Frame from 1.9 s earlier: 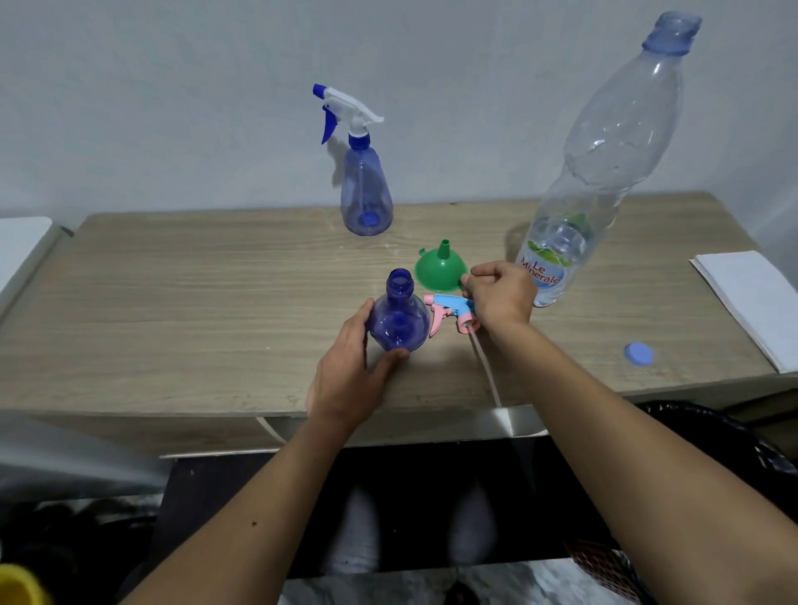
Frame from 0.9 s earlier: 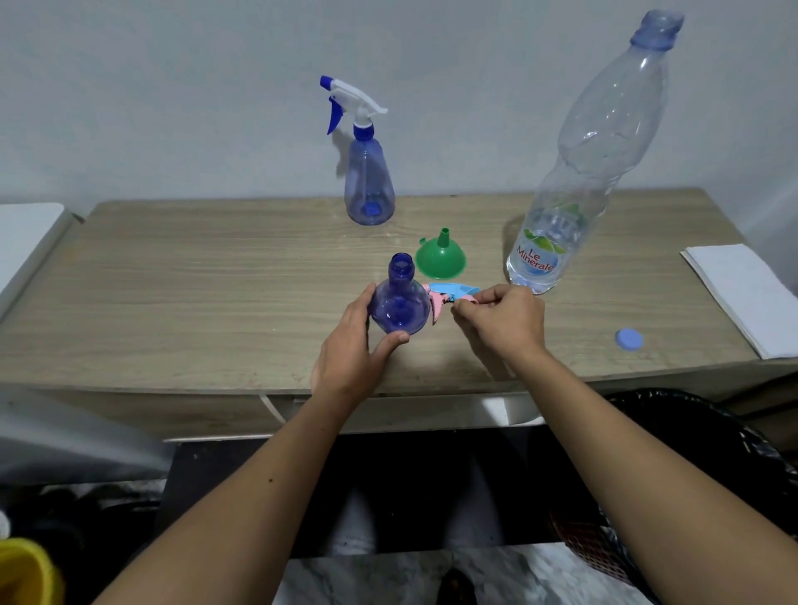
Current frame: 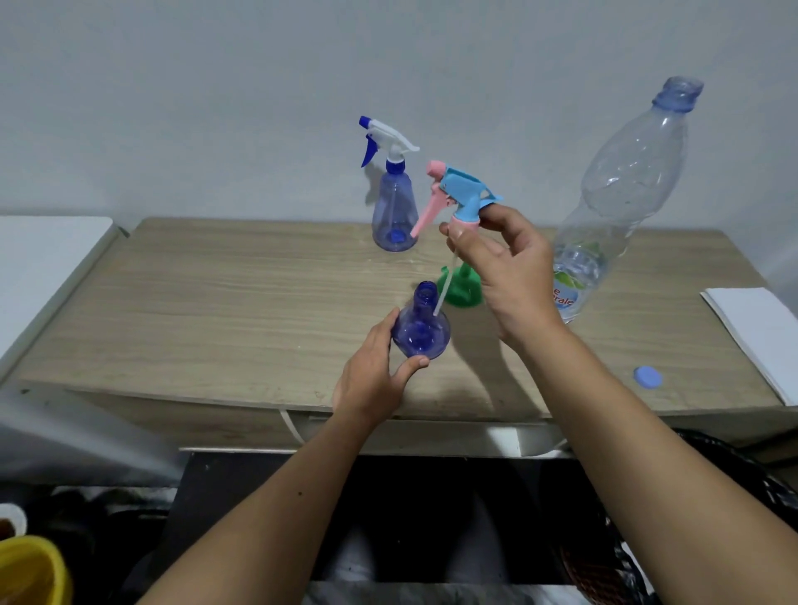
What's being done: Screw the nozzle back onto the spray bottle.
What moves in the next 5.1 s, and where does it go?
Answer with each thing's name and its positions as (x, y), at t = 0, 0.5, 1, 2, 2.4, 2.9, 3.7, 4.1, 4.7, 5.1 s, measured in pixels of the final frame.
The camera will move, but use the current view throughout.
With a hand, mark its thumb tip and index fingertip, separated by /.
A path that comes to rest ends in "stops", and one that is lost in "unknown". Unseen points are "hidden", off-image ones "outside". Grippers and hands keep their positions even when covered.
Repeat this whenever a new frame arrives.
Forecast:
blue and pink spray nozzle: (460, 192) (440, 203) (422, 267) (433, 265) stops
right hand: (453, 233)/(468, 219) (438, 239)/(452, 221) (425, 299)/(430, 277) (419, 303)/(436, 284) (420, 306)/(445, 290) (419, 308)/(449, 288) (422, 307)/(438, 280) (424, 301)/(433, 280) (421, 296)/(429, 279) (421, 300)/(438, 283)

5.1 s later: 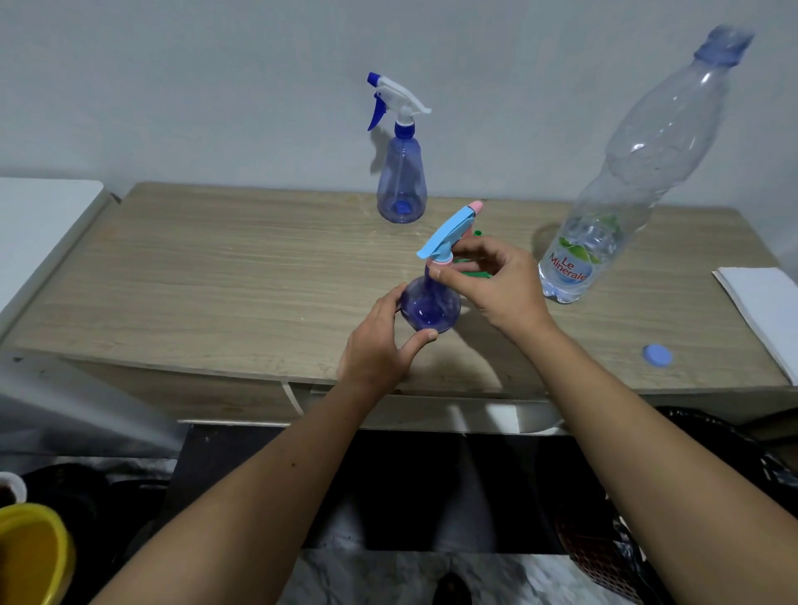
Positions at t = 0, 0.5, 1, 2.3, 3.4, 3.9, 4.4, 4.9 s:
round purple spray bottle: (430, 303) (427, 305) (473, 336) (483, 354) (397, 291) (367, 251) (347, 204) (343, 195)
blue and pink spray nozzle: (449, 234) (447, 232) (432, 238) (427, 262) (413, 219) (360, 173) (330, 135) (327, 128)
left hand: (436, 331)/(403, 287) (379, 299)/(353, 261) (345, 296)/(315, 256) (346, 295)/(316, 256) (390, 325)/(359, 266) (390, 277)/(353, 230) (359, 229)/(326, 192) (353, 218)/(324, 183)
right hand: (432, 271)/(449, 254) (406, 250)/(450, 220) (412, 245)/(418, 262) (400, 271)/(425, 290) (395, 248)/(402, 232) (354, 209)/(370, 186) (332, 161)/(337, 137) (330, 152)/(340, 133)

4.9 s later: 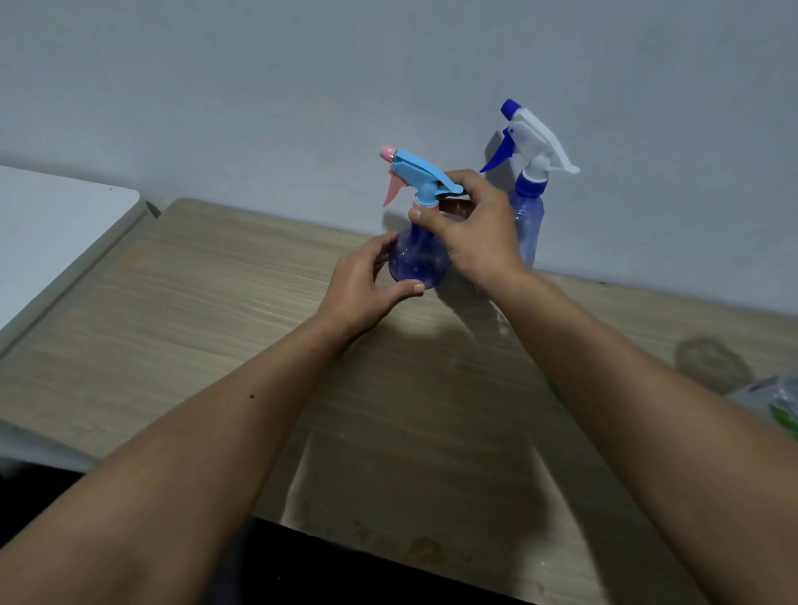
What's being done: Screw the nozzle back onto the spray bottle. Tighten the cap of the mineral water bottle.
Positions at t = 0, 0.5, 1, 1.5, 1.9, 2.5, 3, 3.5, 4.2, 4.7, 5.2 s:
clear mineral water bottle: (773, 403) (773, 403) (773, 403) (773, 403) (773, 403) outside outside outside outside outside outside
left hand: (428, 291)/(397, 236) (428, 303)/(386, 240) (462, 389)/(410, 312) (702, 554)/(650, 459) outside outside outside outside outside outside outside
right hand: (416, 207)/(434, 181) (435, 225)/(463, 186) (506, 314)/(529, 290) (776, 599)/outside outside outside outside outside outside outside outside

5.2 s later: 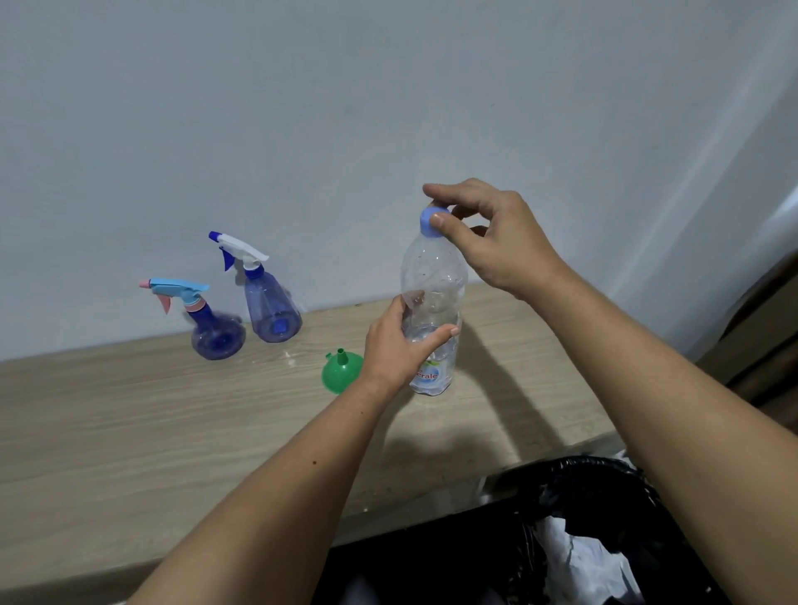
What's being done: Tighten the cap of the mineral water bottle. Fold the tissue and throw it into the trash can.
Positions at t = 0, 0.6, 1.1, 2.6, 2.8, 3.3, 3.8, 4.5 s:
clear mineral water bottle: (433, 297) (435, 297) (433, 302) (379, 237) (377, 231) (377, 228) (395, 279) (395, 279)
light blue bottle cap: (434, 220) (441, 216) (436, 220) (371, 166) stops
green funnel: (343, 371) (343, 371) (343, 371) (330, 315) stops
left hand: (458, 326)/(425, 298) (461, 329)/(427, 296) (387, 375)/(341, 335) (342, 327)/(317, 299) (345, 326)/(320, 300) (347, 324)/(316, 302) (344, 337)/(314, 314) (340, 446)/(323, 404)
right hand: (436, 216)/(427, 197) (431, 219)/(439, 209) (421, 300)/(469, 236) (363, 303)/(393, 266) (360, 297)/(389, 264) (366, 300)/(394, 262) (370, 313)/(408, 272) (382, 438)/(410, 397)

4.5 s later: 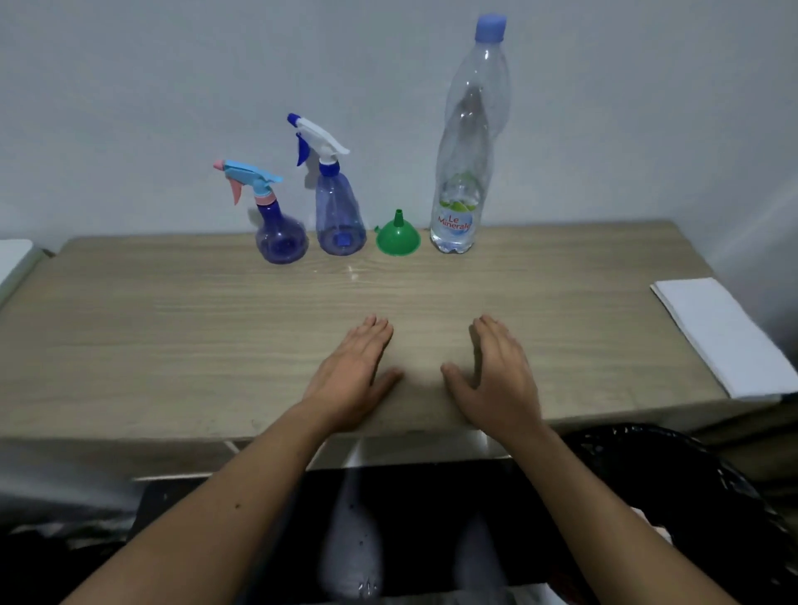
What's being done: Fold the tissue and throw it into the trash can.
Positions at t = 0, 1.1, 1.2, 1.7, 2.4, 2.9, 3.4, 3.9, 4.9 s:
white tissue sheet: (723, 334) (723, 334) (723, 334) (690, 335) (704, 334) (708, 332) (699, 328) (594, 312) (390, 375)
left hand: (402, 365)/(385, 323) (684, 323)/(691, 318) (686, 324)/(687, 321) (686, 317)/(678, 319) (719, 317)/(711, 315) (725, 306)/(724, 307) (705, 280)/(692, 277) (570, 245)/(560, 250) (329, 342)/(309, 352)
right hand: (448, 365)/(479, 330) (743, 382)/(748, 381) (746, 382)/(747, 385) (761, 378)/(755, 388) outside/(792, 368) outside outside (724, 313)/(721, 315) (443, 340)/(442, 346)

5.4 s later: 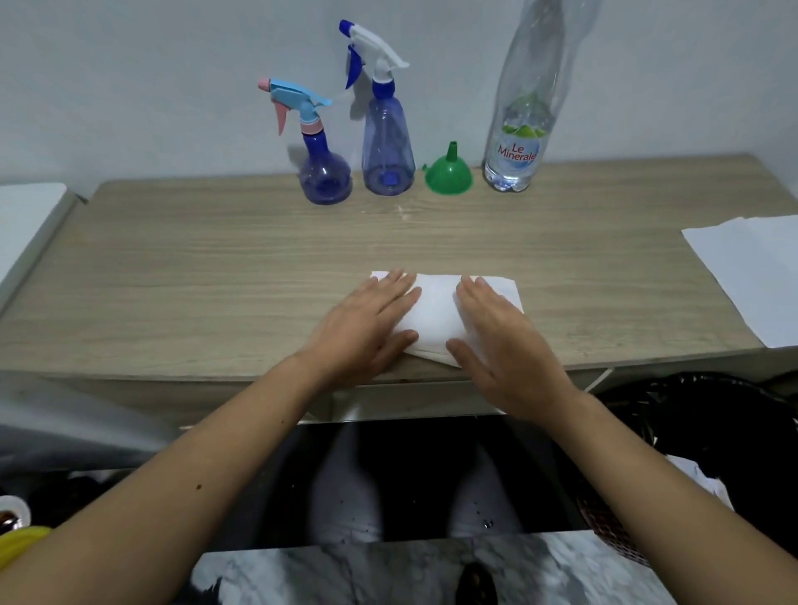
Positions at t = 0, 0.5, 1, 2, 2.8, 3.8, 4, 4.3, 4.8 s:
white tissue sheet: (439, 314) (406, 302) (338, 281) (419, 232) (530, 246) (562, 338) (550, 345) (529, 367) (599, 469)
left hand: (412, 331)/(411, 290) (383, 323)/(381, 277) (315, 300)/(308, 257) (401, 243)/(388, 206) (505, 256)/(493, 216) (533, 355)/(523, 298) (518, 367)/(512, 310) (458, 371)/(486, 351) (543, 456)/(549, 442)
right hand: (452, 339)/(464, 292) (426, 330)/(431, 290) (355, 306)/(356, 271) (446, 244)/(440, 213) (569, 265)/(567, 233) (604, 365)/(609, 319) (592, 374)/(596, 328) (593, 395)/(578, 372) (679, 499)/(680, 494)

